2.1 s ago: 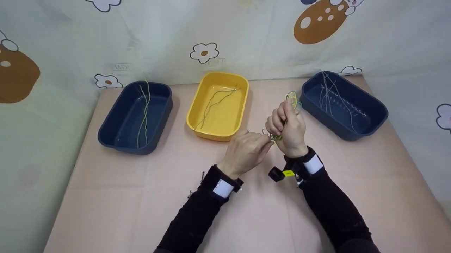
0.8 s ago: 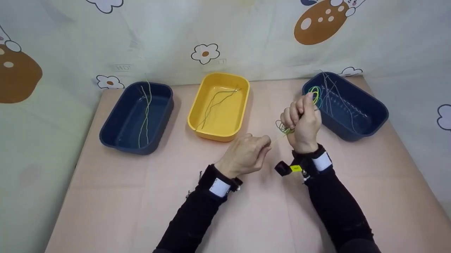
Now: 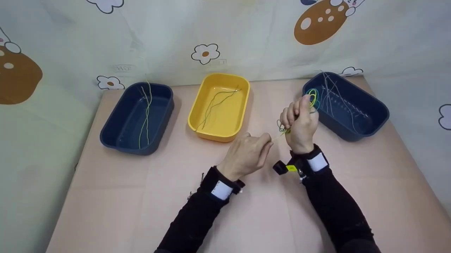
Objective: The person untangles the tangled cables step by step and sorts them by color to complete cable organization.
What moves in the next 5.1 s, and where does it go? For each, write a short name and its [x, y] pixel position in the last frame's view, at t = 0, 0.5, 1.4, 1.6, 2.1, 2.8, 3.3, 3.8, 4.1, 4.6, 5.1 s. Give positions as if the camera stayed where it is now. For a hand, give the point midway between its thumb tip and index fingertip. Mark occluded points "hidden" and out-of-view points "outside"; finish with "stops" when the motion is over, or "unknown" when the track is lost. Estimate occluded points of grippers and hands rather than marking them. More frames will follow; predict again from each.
bundle of tangled cables: [300, 112] [301, 110] [301, 109] [293, 110] [274, 120] [275, 140] [279, 140] [285, 139] [288, 139] [289, 139] [292, 137]
yellow cable: [278, 136] [277, 136] [266, 124] [253, 125] [237, 129] [239, 146] [239, 141] [239, 134] [239, 134] [235, 131] [224, 129]
left hand: [268, 147] [264, 147] [239, 135] [227, 129] [210, 127] [207, 141] [204, 141] [199, 137] [195, 135] [187, 132] [178, 131]
right hand: [301, 108] [297, 107] [293, 112] [286, 117] [269, 128] [274, 145] [279, 147] [286, 145] [288, 145] stops

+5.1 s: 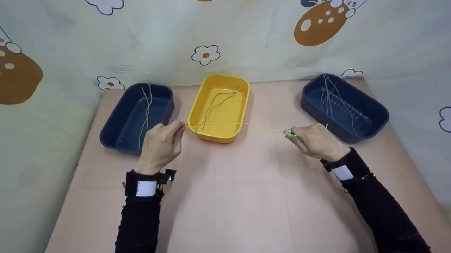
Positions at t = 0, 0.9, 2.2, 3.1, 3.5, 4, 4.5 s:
bundle of tangled cables: [293, 136] [313, 117] [317, 104] [308, 100] [307, 100] [304, 106] [294, 113]
yellow cable: [229, 125] [150, 110] [148, 111] [143, 103] [142, 91] stops
left hand: [180, 130] [126, 133] [128, 142] [129, 127] [156, 115] [227, 120] [265, 133]
right hand: [291, 141] [310, 126] [308, 112] [299, 109] [296, 99] [303, 100] [296, 106]

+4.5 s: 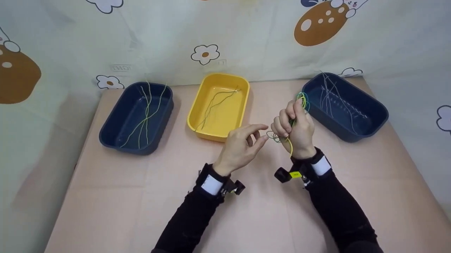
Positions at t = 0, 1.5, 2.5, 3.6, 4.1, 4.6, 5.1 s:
bundle of tangled cables: [292, 118] [296, 119] [287, 122] [302, 120] [302, 119] [300, 117] [301, 115]
green cable: hidden [265, 134] [266, 140] [267, 133] [266, 133] [271, 138] [272, 141]
left hand: [264, 135] [255, 137] [253, 140] [249, 142] [247, 142] [250, 152] [251, 154]
right hand: [295, 112] [297, 108] [284, 116] [304, 109] [304, 109] [301, 107] [294, 110]

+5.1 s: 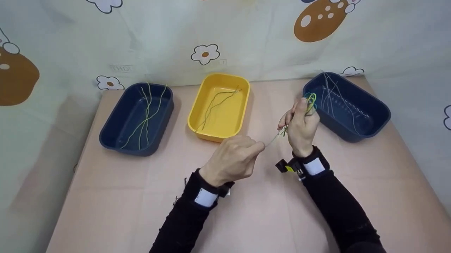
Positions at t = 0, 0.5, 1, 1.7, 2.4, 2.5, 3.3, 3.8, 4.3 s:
bundle of tangled cables: [302, 112] [299, 113] [277, 120] [278, 134] [279, 140] [279, 140] [278, 143] [278, 141] [291, 143]
green cable: [273, 139] [265, 135] [248, 131] [238, 135] [237, 133] [238, 133] [235, 134] [232, 132] [188, 115]
left hand: [251, 152] [241, 145] [221, 134] [202, 134] [198, 129] [197, 128] [191, 127] [184, 124] [160, 124]
right hand: [295, 108] [288, 111] [263, 125] [268, 141] [278, 146] [279, 147] [281, 150] [282, 148] [295, 149]

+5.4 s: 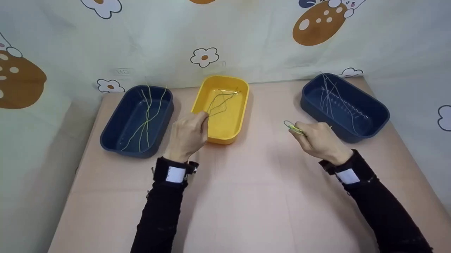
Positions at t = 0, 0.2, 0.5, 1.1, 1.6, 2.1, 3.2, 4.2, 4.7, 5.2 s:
bundle of tangled cables: [295, 129] [296, 127] [297, 122] [304, 111] [299, 113] [282, 117] [275, 123] [299, 120] [289, 124] [286, 124]
green cable: [225, 109] [231, 115] [236, 116] stops
left hand: [204, 122] [212, 125] [217, 130] [218, 132] [223, 117] [256, 131] [259, 138] [253, 148] [262, 145] [259, 145]
right hand: [295, 137] [294, 135] [291, 130] [292, 118] [288, 118] [271, 121] [264, 127] [301, 107] [288, 111] [281, 112]

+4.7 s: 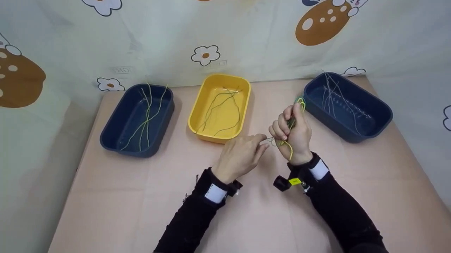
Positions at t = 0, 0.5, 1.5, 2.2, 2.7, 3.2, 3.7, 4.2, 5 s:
bundle of tangled cables: [292, 124] [288, 124] [280, 119] [270, 126] [278, 128] [281, 140] [289, 146] [297, 135] [302, 117]
green cable: [270, 139] [269, 140] [250, 119] [237, 120] [239, 130] [238, 139] [211, 127] [211, 130] [214, 101]
left hand: [263, 145] [260, 146] [227, 126] [205, 120] [203, 128] [198, 140] [191, 141] [189, 139] [190, 120]
right hand: [291, 112] [284, 112] [263, 121] [257, 134] [269, 132] [283, 145] [291, 150] [292, 140] [291, 124]

